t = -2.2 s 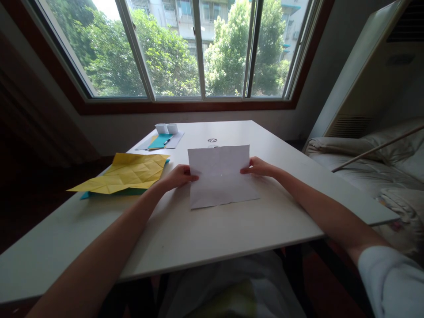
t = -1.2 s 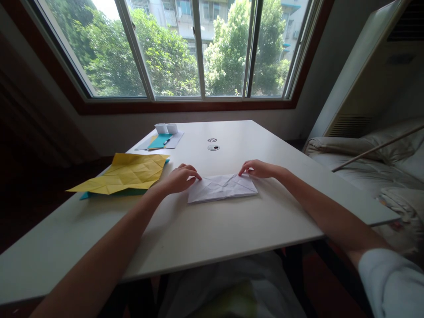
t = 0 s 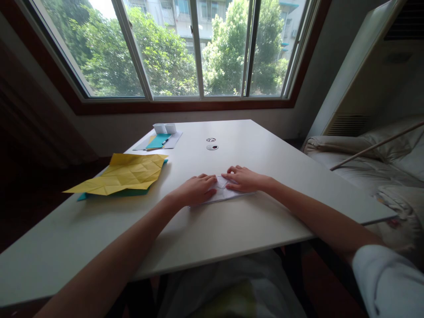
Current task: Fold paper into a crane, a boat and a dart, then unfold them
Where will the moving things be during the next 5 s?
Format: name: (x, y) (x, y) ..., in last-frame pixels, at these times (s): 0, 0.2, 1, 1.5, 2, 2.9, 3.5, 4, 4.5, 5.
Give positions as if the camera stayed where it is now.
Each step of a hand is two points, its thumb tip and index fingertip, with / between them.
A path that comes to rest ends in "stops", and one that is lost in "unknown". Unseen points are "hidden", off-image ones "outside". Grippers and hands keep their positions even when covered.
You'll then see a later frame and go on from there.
creased white square paper: (221, 188) (221, 188) (221, 188) (221, 188) (222, 186) (210, 185) (216, 184) stops
left hand: (216, 191)/(219, 183) (210, 191)/(214, 181) (198, 195)/(201, 182) (198, 194)/(199, 181) (213, 203)/(218, 186) (199, 169)/(198, 169) (200, 186)/(206, 175) (201, 178)/(199, 174) unknown
right hand: (227, 187)/(221, 177) (231, 188)/(226, 178) (250, 199)/(242, 178) (250, 199)/(247, 181) (247, 195)/(236, 172) (236, 161)/(232, 157) (231, 182)/(227, 180) (238, 177)/(233, 169) (241, 180)/(240, 170) (241, 179)/(240, 168)

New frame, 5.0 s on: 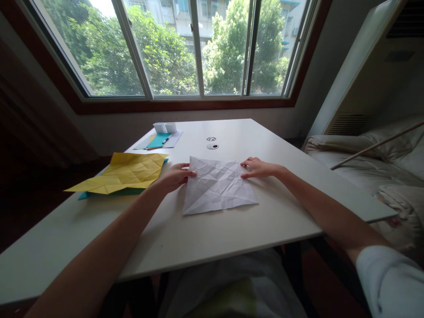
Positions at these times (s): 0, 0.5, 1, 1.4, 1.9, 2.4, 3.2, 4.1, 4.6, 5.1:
creased white square paper: (218, 185) (214, 178) (215, 178) (220, 177) (220, 176) (221, 175) (225, 186) (223, 187) (223, 187) (219, 188)
left hand: (199, 175)/(196, 167) (198, 170)/(197, 158) (198, 171)/(199, 160) (198, 174)/(197, 162) (195, 177)/(194, 171) (197, 178)/(195, 173) (197, 179)/(200, 182) (221, 191)/(220, 177) (208, 195)/(205, 179) (192, 207)/(193, 180)
right hand: (241, 178)/(240, 167) (240, 173)/(238, 168) (237, 173)/(237, 168) (241, 171)/(240, 167) (246, 172)/(240, 167) (245, 171)/(245, 169) (249, 172)/(243, 175) (230, 182)/(223, 175) (241, 186)/(238, 177) (251, 200)/(238, 175)

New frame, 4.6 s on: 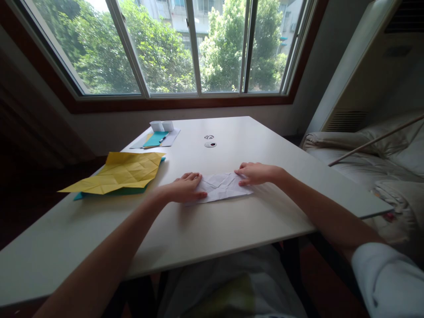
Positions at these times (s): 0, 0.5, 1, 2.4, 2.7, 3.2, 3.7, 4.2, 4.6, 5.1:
creased white square paper: (221, 186) (217, 188) (217, 185) (221, 178) (221, 178) (220, 177) (217, 178) (215, 175) (217, 181) (217, 182)
left hand: (206, 195)/(203, 179) (190, 207)/(190, 179) (189, 203)/(188, 176) (205, 191)/(208, 189) (205, 190)/(208, 189) (201, 183)/(200, 188) (203, 175)/(201, 173) (193, 163)/(191, 165) (190, 168)/(187, 168) (188, 179)/(186, 177)
right hand: (239, 185)/(236, 176) (249, 199)/(236, 173) (249, 196)/(236, 172) (242, 184)/(238, 173) (242, 184)/(238, 173) (240, 185)/(231, 172) (237, 164)/(235, 163) (237, 179)/(235, 156) (240, 174)/(239, 159) (247, 172)/(244, 169)

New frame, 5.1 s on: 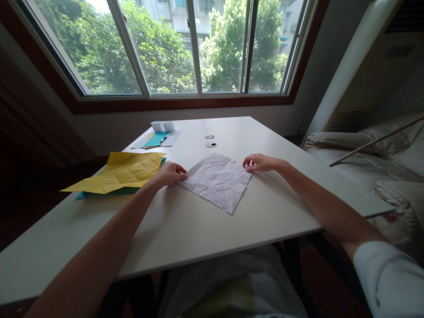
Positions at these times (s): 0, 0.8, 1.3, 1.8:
creased white square paper: (217, 180) (220, 174) (220, 172) (223, 183)

